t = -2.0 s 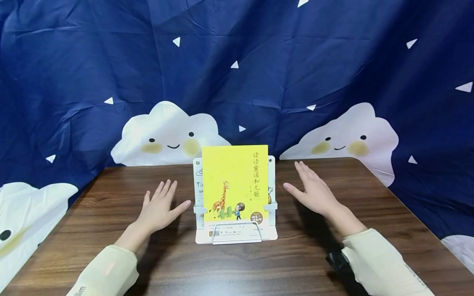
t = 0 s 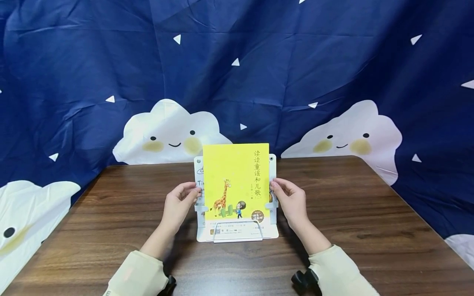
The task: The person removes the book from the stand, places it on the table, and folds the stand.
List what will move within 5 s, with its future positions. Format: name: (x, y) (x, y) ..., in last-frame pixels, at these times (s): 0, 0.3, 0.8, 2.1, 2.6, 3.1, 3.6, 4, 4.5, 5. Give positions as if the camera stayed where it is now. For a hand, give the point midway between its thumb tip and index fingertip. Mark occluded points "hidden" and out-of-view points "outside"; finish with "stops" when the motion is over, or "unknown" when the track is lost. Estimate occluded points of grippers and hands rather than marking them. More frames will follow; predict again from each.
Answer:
yellow giraffe book: (236, 188) (237, 189) (237, 189) (237, 189) (238, 186) (237, 181) (237, 172) (239, 162) (239, 152) (247, 154)
left hand: (202, 188) (206, 189) (210, 191) (211, 189) (211, 187) (210, 182) (209, 174) (209, 167) (208, 159) (218, 158)
right hand: (279, 182) (278, 183) (275, 182) (275, 181) (275, 179) (273, 173) (276, 162) (279, 153) (284, 145) (292, 145)

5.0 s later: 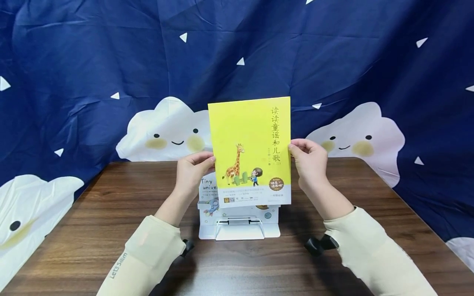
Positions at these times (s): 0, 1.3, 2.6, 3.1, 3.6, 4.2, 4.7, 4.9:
yellow giraffe book: (251, 153) (291, 183) (334, 209) (334, 217) (332, 219) (333, 224) stops
left hand: (222, 157) (258, 179) (302, 202) (307, 212) (306, 215) (306, 220) (304, 213) (303, 211)
right hand: (295, 145) (334, 173) (368, 195) (367, 203) (366, 207) (363, 212) stops

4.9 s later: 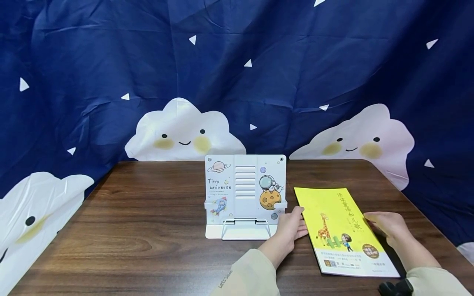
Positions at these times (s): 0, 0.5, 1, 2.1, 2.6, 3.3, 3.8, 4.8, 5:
left hand: (310, 213) (320, 212) (321, 214) (310, 207) (289, 188) (255, 172) (232, 170) (207, 178) (208, 180)
right hand: (369, 217) (369, 218) (368, 216) (359, 190) (348, 179) (323, 171) (306, 173) (290, 183) (288, 185)

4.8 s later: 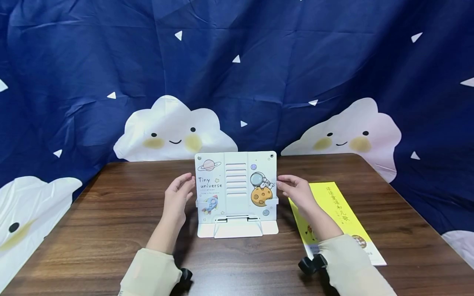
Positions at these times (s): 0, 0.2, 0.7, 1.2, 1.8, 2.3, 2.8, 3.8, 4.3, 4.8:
white folding book stand: (236, 193) (236, 193) (237, 193) (237, 194) (238, 193) (237, 195) (237, 195) (239, 198) (241, 200) (242, 202)
left hand: (198, 177) (198, 179) (204, 185) (205, 188) (206, 194) (208, 202) (211, 207) (220, 221) (228, 226) (234, 229)
right hand: (282, 179) (279, 182) (278, 184) (278, 184) (277, 182) (274, 178) (272, 174) (263, 169) (258, 168) (254, 168)

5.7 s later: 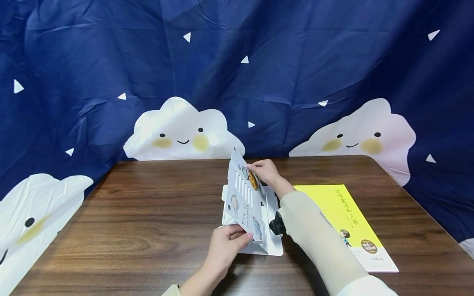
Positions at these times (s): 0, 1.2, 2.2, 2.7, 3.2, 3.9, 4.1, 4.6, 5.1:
left hand: (257, 232) (266, 231) (238, 208) (241, 205) (249, 204) stops
right hand: (253, 167) (250, 166) (252, 159) (256, 190) (257, 213) (257, 221) stops

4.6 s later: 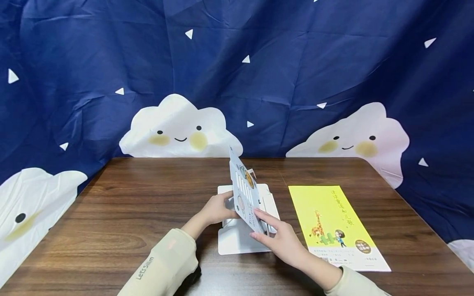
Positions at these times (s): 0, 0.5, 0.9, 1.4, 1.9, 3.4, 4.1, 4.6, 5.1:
left hand: (246, 203) (246, 202) (243, 201) (233, 200) (240, 201) unknown
right hand: (257, 221) (259, 222) (261, 220) (262, 219) (265, 219) stops

